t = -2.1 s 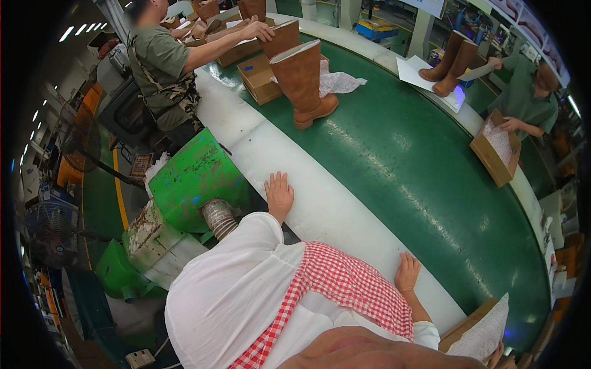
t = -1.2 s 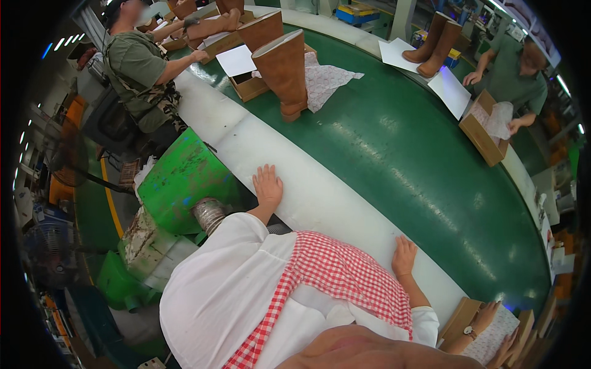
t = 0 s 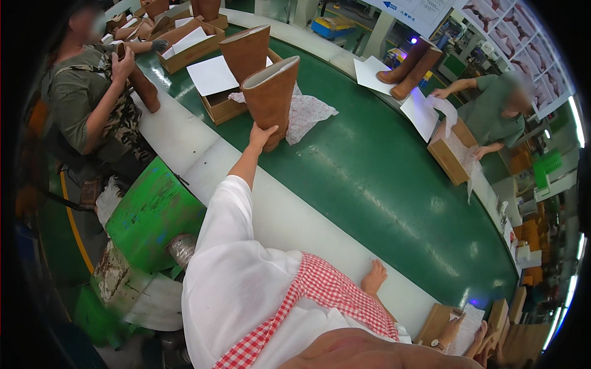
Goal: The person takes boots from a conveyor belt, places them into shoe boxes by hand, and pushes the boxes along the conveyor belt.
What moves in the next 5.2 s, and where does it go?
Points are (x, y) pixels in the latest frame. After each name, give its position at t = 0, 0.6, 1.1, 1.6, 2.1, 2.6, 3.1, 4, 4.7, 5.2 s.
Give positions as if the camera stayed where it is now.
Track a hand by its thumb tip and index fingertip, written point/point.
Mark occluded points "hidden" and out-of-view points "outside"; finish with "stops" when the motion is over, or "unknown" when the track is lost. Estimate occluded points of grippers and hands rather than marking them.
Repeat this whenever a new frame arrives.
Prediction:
tall brown boot: (272, 101) (312, 141) (326, 187) (324, 178) (339, 183) (348, 186) (363, 188) (404, 248) (397, 261) (425, 234)
cardboard shoe box: (226, 101) (226, 101) (226, 101) (226, 101) (226, 101) (245, 97) (267, 117) (354, 179) (355, 191) (399, 186)
patterned tissue paper: (307, 113) (307, 113) (307, 113) (307, 113) (307, 113) (293, 114) (322, 120) (411, 217) stops
white paper sheet: (211, 76) (211, 76) (211, 76) (211, 76) (211, 76) (211, 76) (211, 76) (211, 76) (338, 143) (349, 132)
left hand: (278, 126)/(263, 116) (295, 165)/(298, 157) (314, 194)/(315, 182) (313, 192)/(316, 183) (312, 185)/(313, 179) (242, 105)/(233, 99) (287, 138)/(278, 139) (364, 212)/(358, 200) (299, 140)/(294, 133) (316, 137)/(314, 133)
right hand: (371, 269)/(373, 260) (326, 213)/(351, 185) (318, 227)/(333, 212) (328, 218)/(346, 202) (350, 213)/(354, 208) (370, 211)/(365, 208) (378, 212)/(375, 209) (405, 267)/(405, 259) (384, 276)/(391, 266) (405, 257)/(411, 237)

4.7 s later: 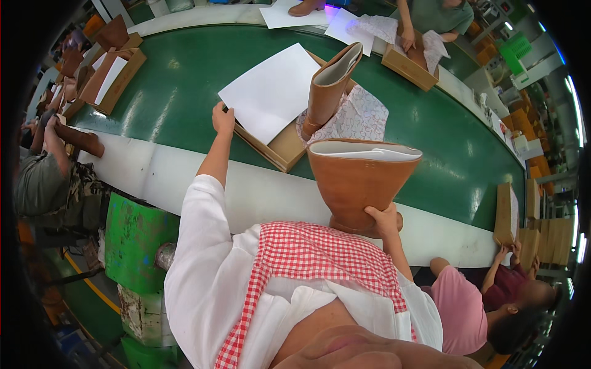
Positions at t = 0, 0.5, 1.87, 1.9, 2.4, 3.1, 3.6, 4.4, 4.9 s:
tall brown boot: (360, 186) (353, 140) (224, 109) (226, 108) (227, 85) (283, 79) (285, 73) stops
tall brown boot: (328, 92) (328, 92) (328, 92) (328, 92) (328, 92) (354, 92) (352, 96) (301, 70) (263, 132)
cardboard shoe box: (286, 129) (305, 100) stops
white paper sheet: (270, 93) (267, 78) (316, 63) stops
left hand: (231, 108)/(225, 104) (240, 98)/(235, 95) (231, 160)/(214, 138) (231, 160)/(215, 138) (219, 118)/(208, 102) (275, 109)/(268, 100) (304, 127)/(287, 107) (288, 106)/(274, 79) (250, 170)/(240, 141)
right hand: (366, 208)/(370, 194) (365, 178)/(369, 154) (261, 120)/(263, 111) (266, 116)/(263, 108) (382, 91)/(378, 89) (332, 111)/(346, 102) (337, 99)/(351, 95) (307, 128)/(338, 93) (287, 147)/(302, 126)

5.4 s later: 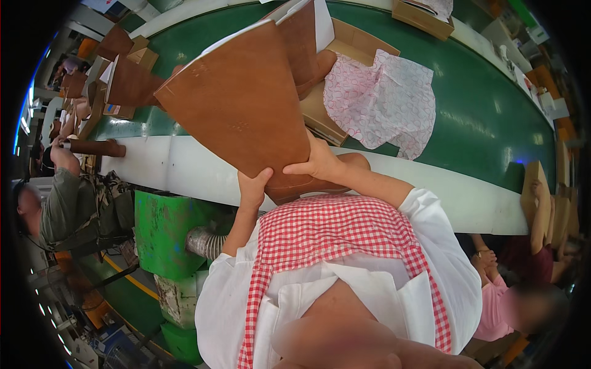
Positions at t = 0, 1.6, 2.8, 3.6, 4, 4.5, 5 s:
tall brown boot: (303, 48) (311, 40) (375, 56) stops
tall brown boot: (254, 115) (154, 141) (312, 58) (327, 58) stops
cardboard shoe box: (332, 88) (332, 88) (332, 88) (343, 90) (354, 83) (372, 73) (393, 78)
patterned tissue paper: (380, 101) (380, 101) (380, 101) (390, 83) (402, 78) (418, 64) (418, 64)
left hand: (270, 167)/(259, 148) (173, 179)/(150, 164) (321, 98)/(314, 86) (296, 95)/(276, 86) (308, 97)/(300, 89) (329, 78)/(319, 72) (310, 102)/(310, 97)
right hand: (284, 172)/(289, 126) (311, 4)/outside (388, 85)/(401, 65) (369, 105)/(377, 92) (368, 116)/(387, 103) (374, 102)/(354, 109) (391, 111)/(378, 107)

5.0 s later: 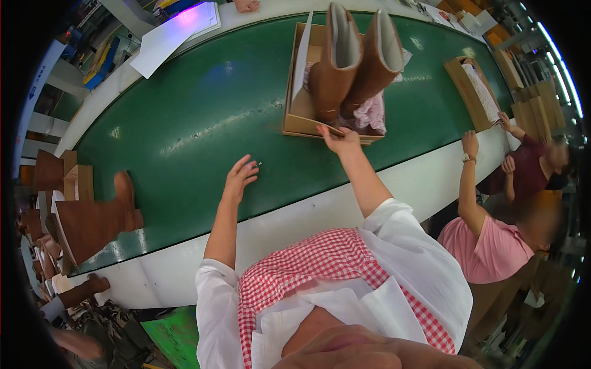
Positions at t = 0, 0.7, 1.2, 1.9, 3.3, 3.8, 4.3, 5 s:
cardboard shoe box: (328, 97) (423, 93) (468, 179) stops
tall brown boot: (95, 223) (95, 223) (93, 213) (166, 223) (175, 270) (213, 216) (228, 237) (155, 313)
cardboard shoe box: (79, 184) (79, 184) (79, 184) (79, 184) (79, 184) (79, 184) (143, 187) (127, 241)
left hand: (248, 166)/(246, 156) (144, 222)/(133, 232) (126, 205)/(120, 213) (206, 227)/(200, 202) (204, 250)/(195, 232) (124, 234)/(117, 242) (160, 218)/(143, 225) (193, 256)/(196, 229)
right hand: (339, 127)/(323, 128) (430, 114)/(419, 113) (334, 160)/(333, 157) (246, 219)/(245, 178) (230, 211)/(234, 162) (259, 192)/(262, 157) (271, 203)/(263, 159) (207, 225)/(202, 201)

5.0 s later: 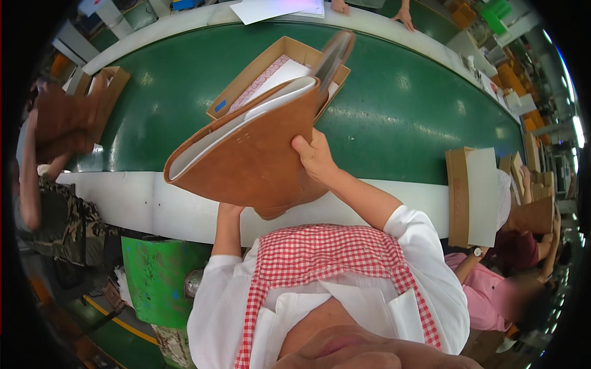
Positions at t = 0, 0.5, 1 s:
tall brown boot: (259, 157) (310, 174) (413, 83)
tall brown boot: (331, 65) (331, 65) (238, 64)
left hand: (231, 177)/(236, 160) (303, 140)/(278, 108) (231, 80)/(224, 73)
right hand: (292, 137)/(284, 125) (350, 159)/(335, 144) (464, 112)/(450, 81)

